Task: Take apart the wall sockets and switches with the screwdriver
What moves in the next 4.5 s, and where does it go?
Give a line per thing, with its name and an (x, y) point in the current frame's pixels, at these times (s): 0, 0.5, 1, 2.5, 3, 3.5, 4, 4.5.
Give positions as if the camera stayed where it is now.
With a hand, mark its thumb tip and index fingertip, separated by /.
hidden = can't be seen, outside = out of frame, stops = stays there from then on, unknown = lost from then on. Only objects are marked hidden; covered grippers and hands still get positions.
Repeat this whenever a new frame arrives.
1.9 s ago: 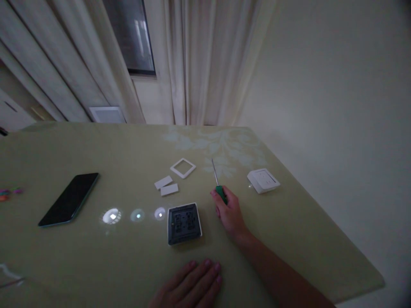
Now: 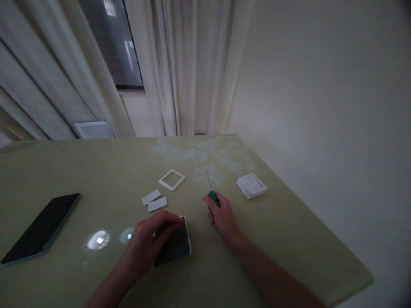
left hand: (176, 220)/(181, 220) (174, 227)/(183, 231) (178, 227)/(183, 231) (184, 233)/(188, 239) (181, 235)/(185, 241) (184, 235)/(182, 242) (184, 236)/(184, 242) (185, 232)/(184, 241)

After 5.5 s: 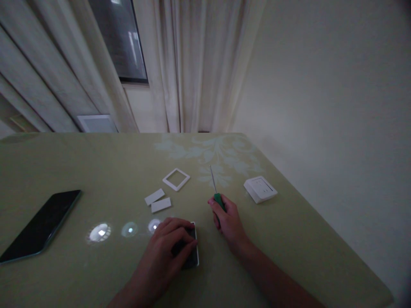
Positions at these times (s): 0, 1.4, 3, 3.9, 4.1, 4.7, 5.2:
green-handled screwdriver: (217, 195) (209, 206) (192, 224) (194, 223) (174, 238) (179, 221) (180, 226)
left hand: (190, 239)/(192, 247) (188, 256)/(192, 218) (189, 256)/(192, 220) (190, 254)/(193, 222) unknown
right hand: (209, 199)/(212, 206) (200, 194)/(204, 195) (191, 226)/(176, 222) (180, 237)/(171, 235) (185, 245)/(155, 231) (186, 225)/(164, 202) (181, 240)/(164, 212)

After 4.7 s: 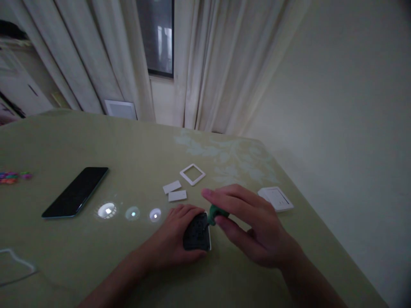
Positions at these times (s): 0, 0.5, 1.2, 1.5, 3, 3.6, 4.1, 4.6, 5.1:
green-handled screwdriver: (215, 213) (215, 218) (219, 210) (217, 216) (222, 209) (219, 211) (227, 216) (218, 212) (224, 216)
right hand: (219, 219)/(203, 193) (214, 231)/(202, 202) (219, 220)/(206, 185) (216, 225)/(202, 198) (215, 220)/(208, 183) (211, 224)/(203, 194) (216, 219)/(209, 197) (213, 226)/(204, 195) (213, 220)/(206, 198)

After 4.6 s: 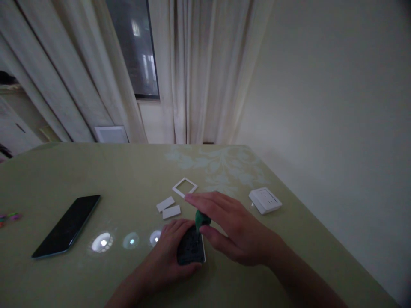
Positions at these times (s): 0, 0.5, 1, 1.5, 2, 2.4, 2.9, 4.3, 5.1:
green-handled screwdriver: (201, 220) (207, 222) (202, 220) (200, 223) (193, 233) (194, 239) (198, 227) (200, 233) (187, 233)
switch box with dark inner plate: (190, 246) (190, 246) (189, 248) (182, 259) (173, 280) (173, 295) outside (184, 305) (165, 294)
left hand: (195, 262)/(198, 226) (195, 262)/(199, 227) (195, 262)/(199, 227) (197, 264)/(200, 226) (199, 260)/(200, 224) (199, 256)/(200, 223) (198, 254)/(200, 222) (192, 251)/(192, 219) (189, 265)/(194, 225)
right hand: (197, 233)/(187, 206) (197, 228)/(190, 208) (200, 229)/(187, 205) (201, 226)/(188, 204) (198, 228)/(185, 205) (199, 228)/(187, 200) (193, 214)/(195, 193) (191, 216)/(195, 200) (191, 217)/(178, 198)

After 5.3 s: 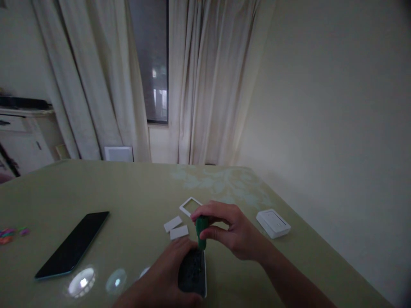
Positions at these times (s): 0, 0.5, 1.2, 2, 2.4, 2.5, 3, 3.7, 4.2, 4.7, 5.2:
green-handled screwdriver: (202, 236) (204, 220) (221, 215) (216, 230) stops
switch box with dark inner plate: (192, 273) (193, 251) (201, 258) (201, 258) (201, 258) (201, 258) (201, 258) (201, 258) (196, 254) (193, 252) (194, 251)
white rocker plate: (179, 232) (179, 232) (179, 232) (175, 235) (185, 243) (188, 253) (196, 261) (190, 275) (188, 273) (188, 270) (187, 269)
left hand: (196, 302)/(202, 247) (195, 300)/(201, 254) (185, 263)/(189, 238) (176, 240)/(177, 236) (181, 243)/(181, 237) (185, 253)/(187, 231) (183, 252)/(187, 236) (185, 247)/(187, 249) (187, 258)/(188, 259) stops
right hand: (198, 234)/(190, 218) (195, 228)/(196, 208) (228, 207)/(239, 217) (219, 234)/(218, 231) (203, 253)/(207, 223) (187, 293)/(197, 234) (191, 292)/(198, 240) outside/(187, 258) outside/(185, 257) (191, 300)/(184, 277) (192, 295)/(181, 285)

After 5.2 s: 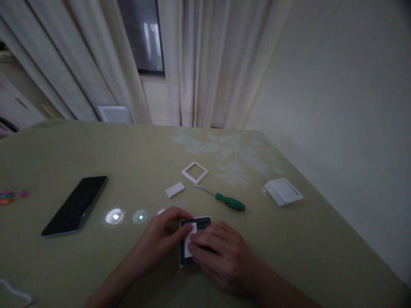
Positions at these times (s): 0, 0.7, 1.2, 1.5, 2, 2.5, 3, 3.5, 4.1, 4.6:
switch box with dark inner plate: (196, 240) (197, 250) (199, 255) (199, 255) (199, 255) (196, 251) (194, 247) (194, 247) (192, 243) (196, 243)
white rocker plate: (190, 240) (189, 247) (189, 251) stops
white rocker plate: (175, 189) (175, 189) (174, 205) (192, 234) (203, 245) (203, 239) (198, 242) (199, 244) (198, 240) (201, 238)
left hand: (191, 224)/(192, 222) (190, 227)/(190, 224) (172, 205)/(176, 202) (191, 224)/(190, 211) (194, 227)/(194, 228) (194, 224)/(196, 225) (190, 218)/(195, 223) (196, 227)/(196, 224) (197, 227)/(196, 224) (200, 174)/(197, 166)
right hand: (195, 259)/(184, 250) (191, 268)/(185, 257) (207, 226)/(202, 218) (201, 257)/(203, 219) (209, 269)/(205, 242) (210, 258)/(206, 246) (204, 263)/(202, 255) (202, 264)/(196, 246) (201, 248)/(200, 238) (234, 204)/(230, 199)

